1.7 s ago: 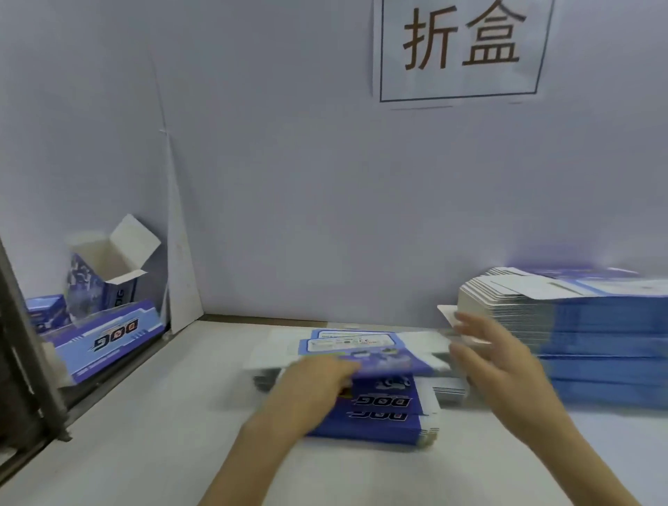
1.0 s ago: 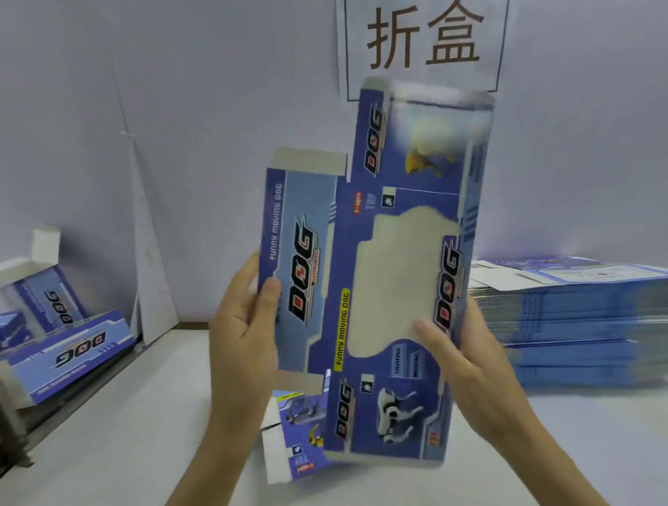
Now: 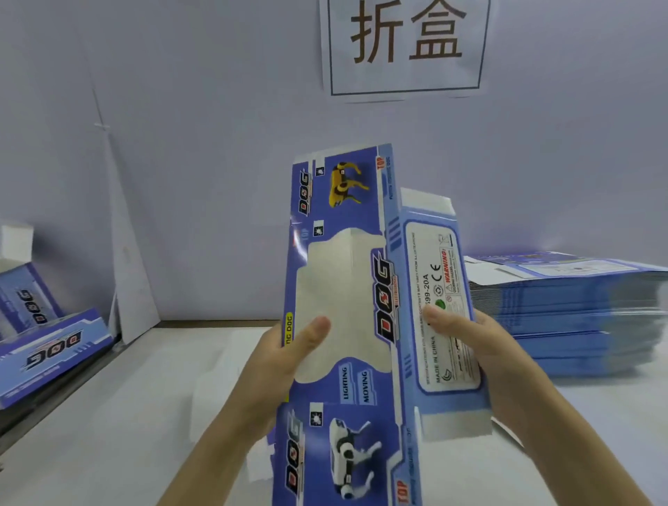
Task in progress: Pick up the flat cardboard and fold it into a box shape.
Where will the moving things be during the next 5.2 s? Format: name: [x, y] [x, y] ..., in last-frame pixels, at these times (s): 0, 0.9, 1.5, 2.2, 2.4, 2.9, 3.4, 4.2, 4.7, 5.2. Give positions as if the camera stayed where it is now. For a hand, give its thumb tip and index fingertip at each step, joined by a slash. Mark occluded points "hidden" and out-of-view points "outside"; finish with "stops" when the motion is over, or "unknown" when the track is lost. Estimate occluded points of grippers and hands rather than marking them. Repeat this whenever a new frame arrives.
blue DOG toy cardboard box: [376, 313] [366, 342] [332, 398] [344, 309] [347, 315] [375, 356] [379, 377] [387, 381] [383, 386] [377, 391]
left hand: [331, 317]/[333, 319] [320, 327]/[321, 307] [281, 327]/[311, 348] [333, 326]/[328, 314] [341, 340]/[337, 309] [349, 370]/[358, 330] [353, 404]/[357, 334] [360, 384]/[347, 306] unknown
right hand: [409, 329]/[409, 312] [411, 332]/[406, 317] [396, 398]/[393, 284] [411, 343]/[416, 266] [410, 350]/[407, 269] [415, 352]/[436, 243] [430, 345]/[438, 241] [437, 333]/[446, 289] unknown

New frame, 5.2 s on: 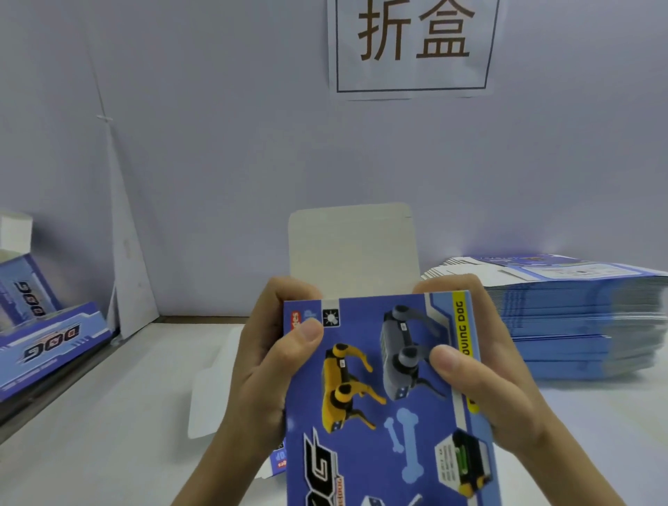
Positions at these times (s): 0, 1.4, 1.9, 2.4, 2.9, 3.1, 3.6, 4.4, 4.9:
blue DOG toy cardboard box: [384, 391] hidden hidden [364, 307] [353, 322] [356, 326] [357, 327] [347, 324] [350, 327]

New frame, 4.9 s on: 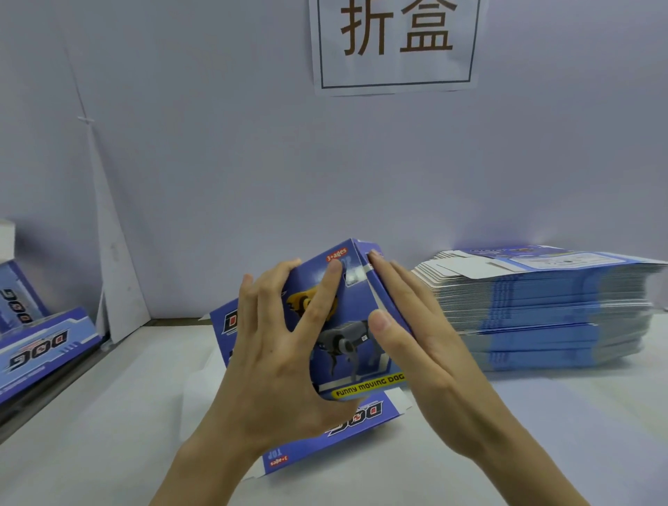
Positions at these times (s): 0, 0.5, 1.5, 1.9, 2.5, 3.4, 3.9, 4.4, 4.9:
blue DOG toy cardboard box: [334, 323] [339, 306] [344, 299] [371, 385] [361, 396] [335, 390] [326, 338] [374, 306] [379, 314]
left hand: [377, 391]/[331, 259] [387, 374]/[321, 251] [406, 379]/[318, 228] [316, 328]/[315, 241] [318, 326]/[310, 300] [271, 291]/[273, 280] [216, 290]/[241, 308] [315, 299]/[303, 258] [330, 299]/[328, 279]
right hand: [375, 316]/[366, 254] [390, 300]/[378, 251] [382, 322]/[397, 246] [433, 291]/[423, 284] [434, 302]/[410, 304] [384, 322]/[385, 263] [361, 324]/[350, 283] [433, 283]/[410, 296] [438, 290]/[427, 308]

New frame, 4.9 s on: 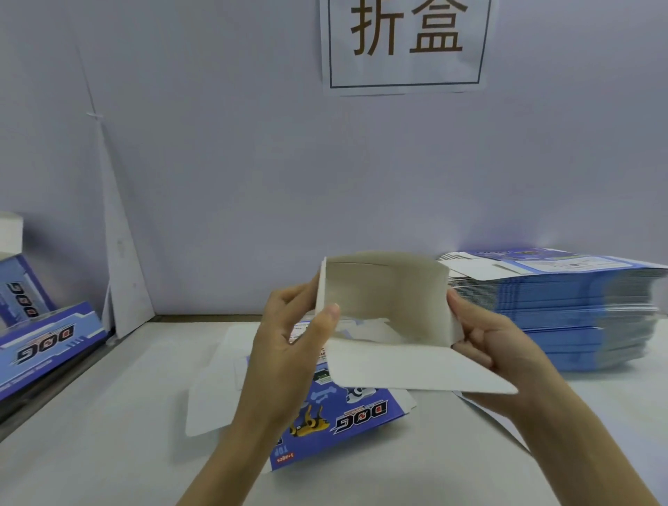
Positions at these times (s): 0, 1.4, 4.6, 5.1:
blue DOG toy cardboard box: [388, 313] [386, 340] [369, 318] [371, 326]
left hand: [340, 297]/[337, 277] [310, 320]/[330, 318] [359, 396]/[316, 242] [380, 409]/[335, 254]
right hand: [447, 290]/[435, 308] [434, 316]/[430, 321] unknown

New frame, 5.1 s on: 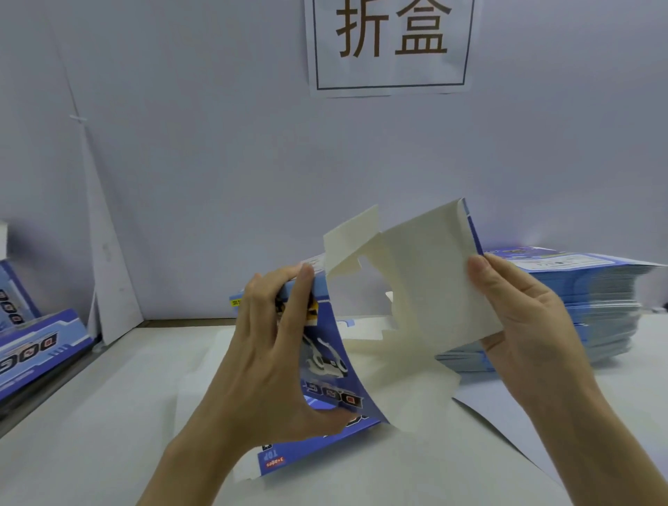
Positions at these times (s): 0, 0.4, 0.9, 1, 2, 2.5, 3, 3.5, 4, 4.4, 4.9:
blue DOG toy cardboard box: [355, 329] [303, 269] [346, 299] [345, 299] [350, 300] [348, 293] [316, 305] [331, 310] [349, 281] [54, 204] outside
blue DOG toy cardboard box: [303, 447] [303, 447] [303, 447] [303, 447] [303, 447] [303, 447] [303, 447] [303, 447] [303, 447] [303, 447] [285, 397]
left hand: [365, 411]/[317, 256] [347, 344]/[219, 229] [315, 309]/[314, 283] [313, 310]/[319, 297] [301, 306]/[315, 285] [287, 297]/[318, 333] [307, 303]/[314, 330] [327, 352]/[308, 288] [298, 358]/[303, 303] [57, 242]/[66, 239] [319, 422]/[318, 364]
right hand: [476, 265]/[449, 260] [399, 325]/[396, 261] [393, 333]/[381, 270] [392, 332]/[383, 270] [380, 319]/[370, 269] [397, 308]/[368, 305] [366, 316]/[334, 281] [364, 324]/[396, 246] [379, 307]/[372, 280] [371, 325]/[355, 330] [346, 381]/[331, 380]

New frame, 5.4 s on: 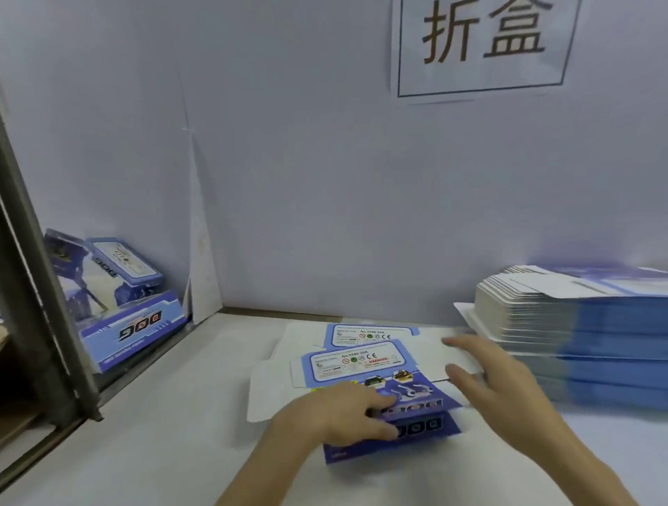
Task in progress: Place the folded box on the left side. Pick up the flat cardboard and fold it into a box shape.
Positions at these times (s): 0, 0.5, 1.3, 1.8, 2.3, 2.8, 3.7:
blue DOG toy cardboard box: [365, 381] [457, 271] [456, 307] [482, 336] [459, 339] [403, 334] [489, 354]
left hand: [396, 424]/[397, 387] [345, 279]/[322, 227] [370, 310]/[377, 311] [392, 329]/[383, 313] [382, 325]/[374, 316] [313, 293]/[360, 350] [419, 349]/[413, 304]
right hand: [447, 364]/[436, 337] [477, 314]/[472, 297] [469, 344]/[465, 315] [490, 332]/[470, 325] [470, 332]/[454, 325] [420, 417]/[417, 305] [512, 336]/[534, 240]

